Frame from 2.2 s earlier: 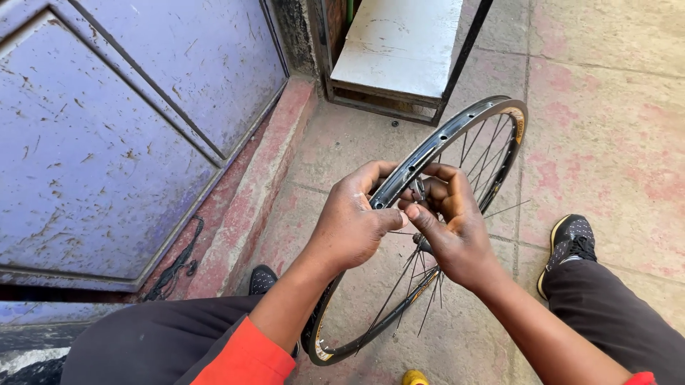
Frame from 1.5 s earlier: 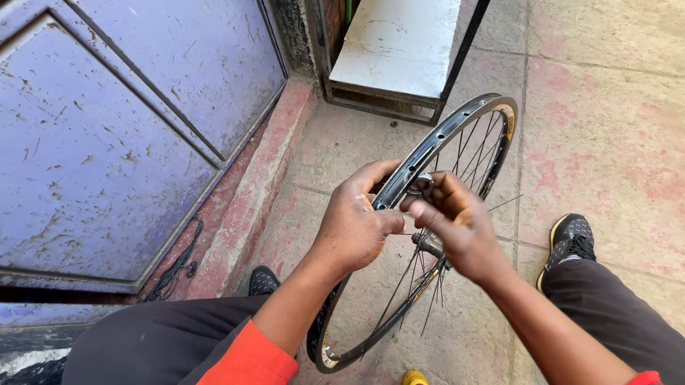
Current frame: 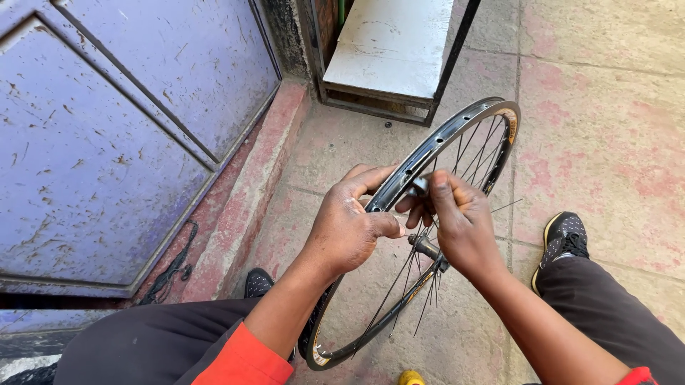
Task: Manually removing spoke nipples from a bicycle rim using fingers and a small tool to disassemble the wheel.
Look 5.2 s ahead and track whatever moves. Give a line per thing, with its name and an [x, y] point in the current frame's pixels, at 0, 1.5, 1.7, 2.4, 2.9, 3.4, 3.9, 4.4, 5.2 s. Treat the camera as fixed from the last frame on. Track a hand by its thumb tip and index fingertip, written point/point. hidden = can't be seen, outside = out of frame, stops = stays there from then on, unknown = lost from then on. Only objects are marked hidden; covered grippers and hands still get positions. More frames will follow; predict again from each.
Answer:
black spoked bicycle wheel: [417, 238] [406, 237] [411, 236] [423, 240] [439, 233] [415, 240] [396, 237] stops
small round metal spoke wrench: [420, 187] [395, 199] [394, 195] [408, 201] [411, 201] [392, 208] [378, 213] [380, 216] [383, 219]
left hand: [397, 230]/[404, 168] [377, 217]/[382, 178] [364, 201]/[361, 159] [417, 233]/[414, 223] [444, 250]/[438, 257] [433, 238]/[426, 237] [403, 224]/[405, 219] [372, 219]/[371, 221] [412, 224]/[402, 211]
right hand: [435, 172]/[410, 195] [401, 192]/[391, 201] [399, 189]/[388, 196] [414, 193]/[395, 193] [413, 196]/[396, 200] [398, 206]/[391, 182] [393, 203]/[367, 205] [378, 219]/[366, 201] [391, 205]/[375, 227]

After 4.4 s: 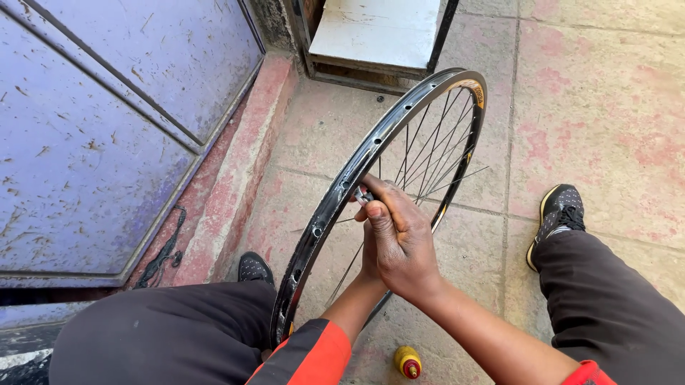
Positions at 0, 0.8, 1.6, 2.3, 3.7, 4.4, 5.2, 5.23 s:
black spoked bicycle wheel: [385, 219] [388, 219] [394, 221] [399, 223] [400, 219] [396, 220] [402, 221] [403, 221]
small round metal spoke wrench: [364, 197] [367, 201] [380, 203] [389, 204] [387, 198] [385, 204] [388, 188] [387, 190]
left hand: [359, 199]/[358, 202] [401, 203]/[391, 189] [377, 214]/[370, 206] [372, 225]/[366, 219] [373, 236]/[365, 233] [376, 240]/[367, 239] [418, 221]/[404, 219] [419, 222]/[404, 219]
right hand: [361, 201]/[349, 180] [375, 184]/[358, 209] [392, 181]/[384, 191] [395, 183]/[384, 205] [397, 183]/[384, 197] [403, 181]/[373, 201] [402, 184]/[377, 191] [400, 185]/[376, 193]

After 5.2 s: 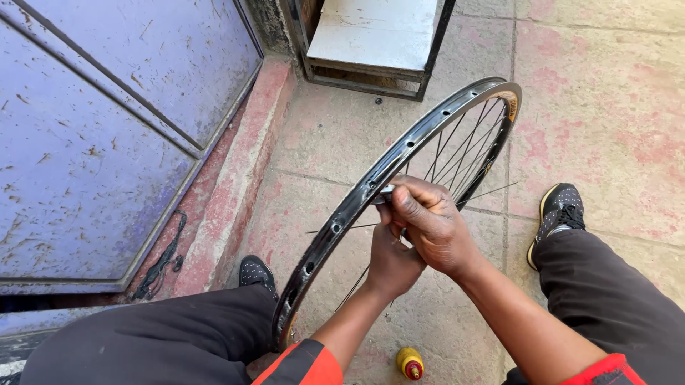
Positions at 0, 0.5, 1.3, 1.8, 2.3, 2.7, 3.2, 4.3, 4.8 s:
black spoked bicycle wheel: [401, 225] [393, 229] [425, 224] [421, 237] [379, 231] [363, 234] [368, 233] [374, 233] [384, 233]
small round metal spoke wrench: [385, 194] [374, 211] [383, 215] [380, 206] [377, 197] [375, 189] [364, 173] [381, 175] [393, 173]
left hand: [418, 225]/[403, 222] [404, 232]/[402, 246] [459, 277]/[427, 262] [415, 202]/[412, 179] [364, 171]/[361, 184] [340, 155]/[360, 167] [336, 150]/[357, 172] [369, 204]/[374, 160] [379, 208]/[382, 154]
right hand: [398, 189]/[375, 196] [384, 207]/[362, 207] [392, 206]/[399, 227] [369, 245]/[369, 256] [353, 225]/[349, 214] [374, 205]/[383, 195] [358, 188]/[370, 156] [391, 171]/[382, 154] [405, 159]/[395, 163]

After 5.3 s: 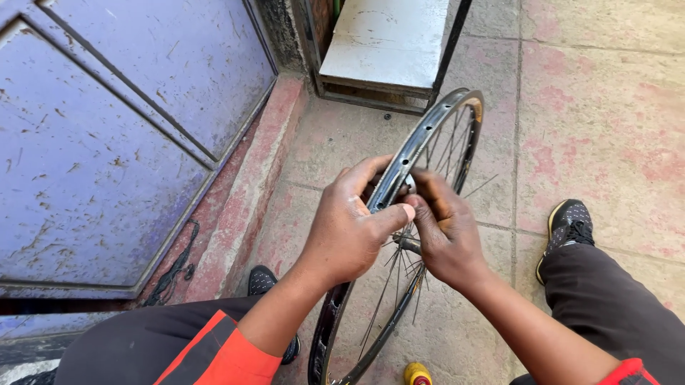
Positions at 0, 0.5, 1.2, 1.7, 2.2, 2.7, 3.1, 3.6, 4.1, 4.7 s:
small round metal spoke wrench: [409, 185] [413, 185] [422, 188] [420, 184] [421, 187] [423, 190] [418, 190] [420, 188] [412, 180] [410, 182]
left hand: [407, 212]/[405, 164] [407, 213]/[400, 162] [421, 221]/[410, 165] [415, 219]/[410, 168] [409, 216]/[405, 170] [414, 224]/[406, 171] [411, 218]/[412, 173] [411, 221]/[407, 169] [410, 209]/[400, 162] [406, 210]/[402, 162]
right hand: [413, 195]/[406, 171] [421, 193]/[407, 177] [437, 177]/[423, 180] [431, 185]/[420, 178] [409, 209]/[413, 172] [447, 175]/[428, 183] [421, 199]/[418, 180] [436, 188]/[410, 185] [420, 183]/[405, 181] [418, 181]/[415, 167]

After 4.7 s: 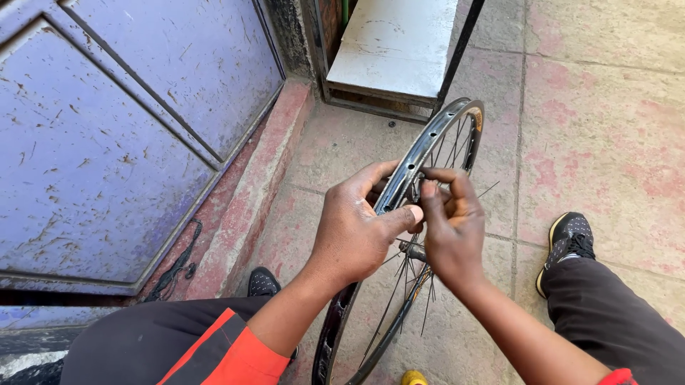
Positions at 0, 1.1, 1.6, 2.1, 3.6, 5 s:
left hand: [413, 214]/[410, 168] [420, 219]/[405, 166] [416, 215]/[409, 171] [424, 222]/[410, 170] stops
right hand: [424, 186]/[421, 172] [426, 182]/[422, 177] [415, 204]/[413, 181] [434, 181]/[418, 183] [433, 186]/[420, 187] [426, 191]/[424, 183]

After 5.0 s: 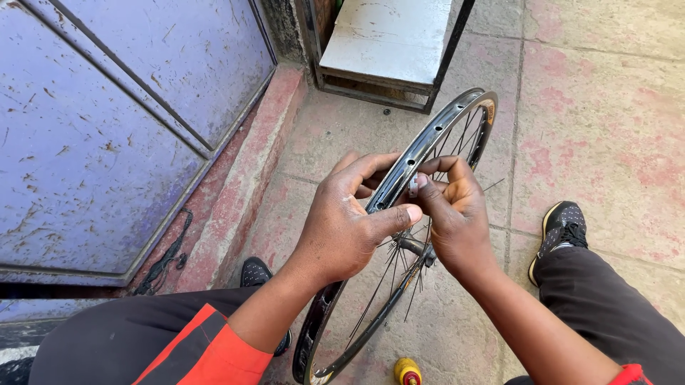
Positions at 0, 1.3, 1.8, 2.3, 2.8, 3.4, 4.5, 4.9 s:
left hand: [419, 215]/[408, 159] [396, 195]/[391, 152] [406, 206]/[403, 172] [410, 205]/[406, 172] [404, 204]/[398, 166] [406, 206]/[398, 168] [419, 205]/[410, 163] [419, 210]/[406, 163]
right hand: [419, 180]/[417, 172] [401, 189]/[388, 178] [408, 178]/[412, 174] [420, 184]/[394, 164] [419, 174]/[383, 164] [409, 189]/[409, 157] [429, 174]/[409, 178] [428, 180]/[407, 206]

